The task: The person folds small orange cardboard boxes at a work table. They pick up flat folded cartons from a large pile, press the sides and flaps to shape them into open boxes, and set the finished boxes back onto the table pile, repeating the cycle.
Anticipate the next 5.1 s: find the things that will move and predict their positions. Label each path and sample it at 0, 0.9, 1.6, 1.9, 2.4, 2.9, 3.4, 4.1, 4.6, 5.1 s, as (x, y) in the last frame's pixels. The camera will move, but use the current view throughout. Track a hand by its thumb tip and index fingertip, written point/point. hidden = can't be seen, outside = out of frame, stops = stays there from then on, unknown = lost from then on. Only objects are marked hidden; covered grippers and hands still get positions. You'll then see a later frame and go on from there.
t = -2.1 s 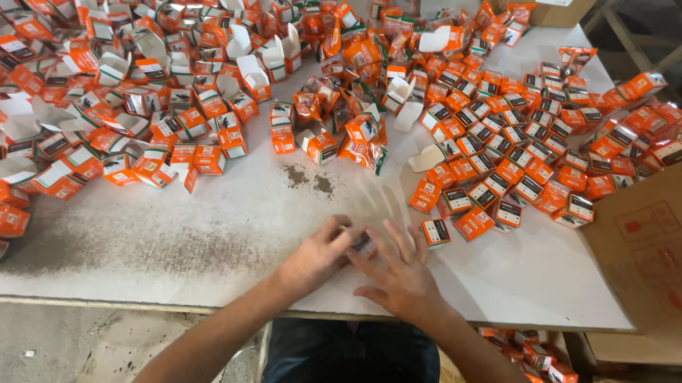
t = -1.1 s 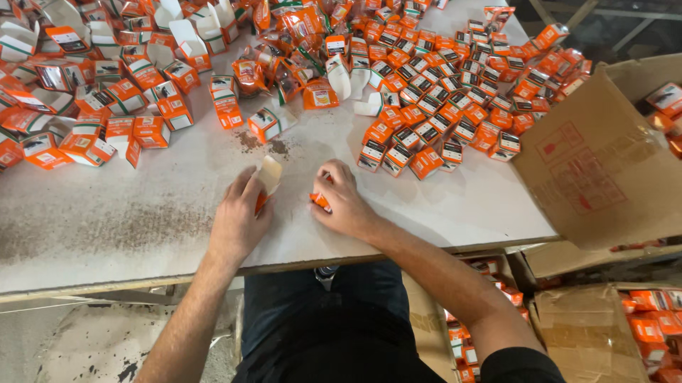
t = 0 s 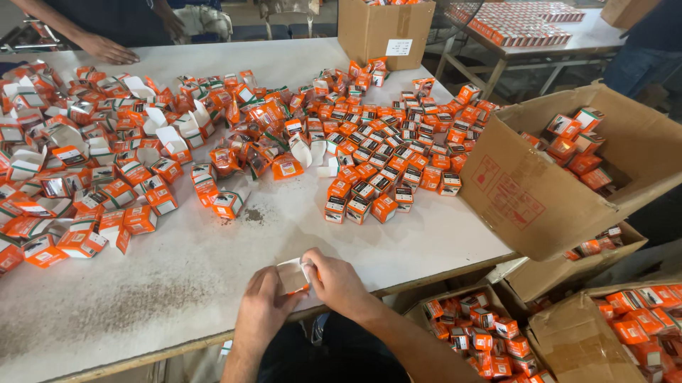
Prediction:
small orange carton: (293, 279) (292, 276) (297, 276) (295, 278) (299, 284) (298, 283) (313, 258) (319, 229) (323, 210) (323, 210)
small orange carton: (227, 204) (227, 204) (227, 204) (227, 204) (227, 204) (227, 204) (227, 204) (242, 222) (215, 279) (272, 281)
orange and clear plastic packet: hidden hidden hidden hidden hidden hidden hidden (267, 154) (281, 265) (329, 269)
left hand: (302, 295)/(279, 272) (305, 289)/(293, 264) (301, 292)/(293, 278) (300, 294)/(292, 283) (301, 297)/(284, 275) (304, 298)/(291, 278) (294, 297)/(294, 268) (255, 240)/(255, 216) (261, 286)/(238, 270) (304, 292)/(285, 278)
right hand: (304, 267)/(307, 258) (304, 282)/(294, 270) (309, 279)/(307, 256) (301, 283)/(297, 269) (301, 285)/(297, 271) (302, 287)/(297, 273) (323, 269)/(315, 256) (269, 148)/(268, 144) (288, 273)/(268, 251) (326, 269)/(324, 256)

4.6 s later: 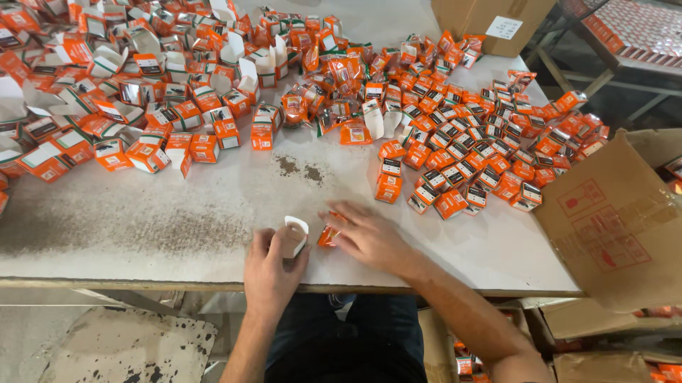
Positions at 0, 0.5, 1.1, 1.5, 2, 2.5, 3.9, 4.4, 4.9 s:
small orange carton: (292, 239) (335, 255) (356, 259) (355, 259) (349, 245) (350, 248) (355, 250) stops
orange and clear plastic packet: (330, 233) (377, 250) (379, 249) (387, 252) (397, 256) (355, 244) (354, 248) (353, 246) hidden
left hand: (307, 248)/(289, 226) (347, 266)/(333, 248) (339, 260)/(334, 246) (353, 281)/(345, 252) (352, 267)/(348, 220) (349, 268)/(347, 237) (348, 269)/(345, 246) stops
right hand: (336, 243)/(322, 215) (374, 250)/(375, 236) (361, 243)/(376, 215) (362, 244)/(361, 221) (381, 267)/(407, 234) (360, 266)/(359, 241) (353, 271)/(355, 245) (363, 269)/(365, 248) (360, 263)/(354, 245)

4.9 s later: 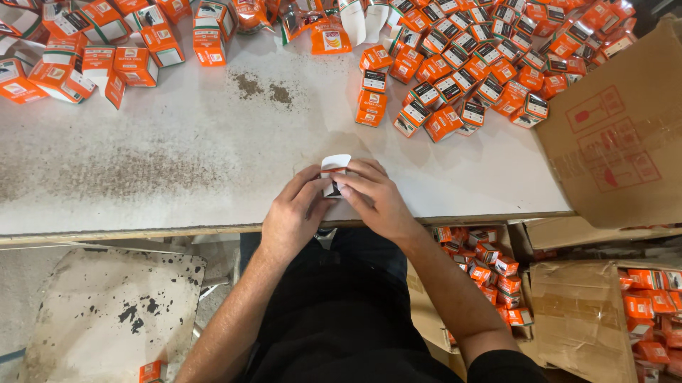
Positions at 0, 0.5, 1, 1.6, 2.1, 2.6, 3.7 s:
small orange carton: (210, 50) (210, 50) (210, 50) (202, 42) (199, 177) (294, 180) (330, 191)
small orange carton: (212, 19) (212, 19) (212, 19) (212, 19) (218, 68) (160, 80) (160, 80)
orange and clear plastic packet: hidden hidden hidden hidden (265, 74) (366, 191) (360, 192)
left hand: (332, 201)/(327, 180) (331, 204)/(318, 185) (333, 207)/(330, 198) (243, 58)/(219, 23) (221, 182)/(189, 155) (306, 196)/(288, 167) (311, 211)/(311, 200)
right hand: (342, 193)/(334, 175) (341, 204)/(339, 181) (342, 206)/(336, 190) (300, 67)/(300, 32) (251, 83)/(254, 41) (361, 183)/(340, 162) (343, 178)/(344, 162)

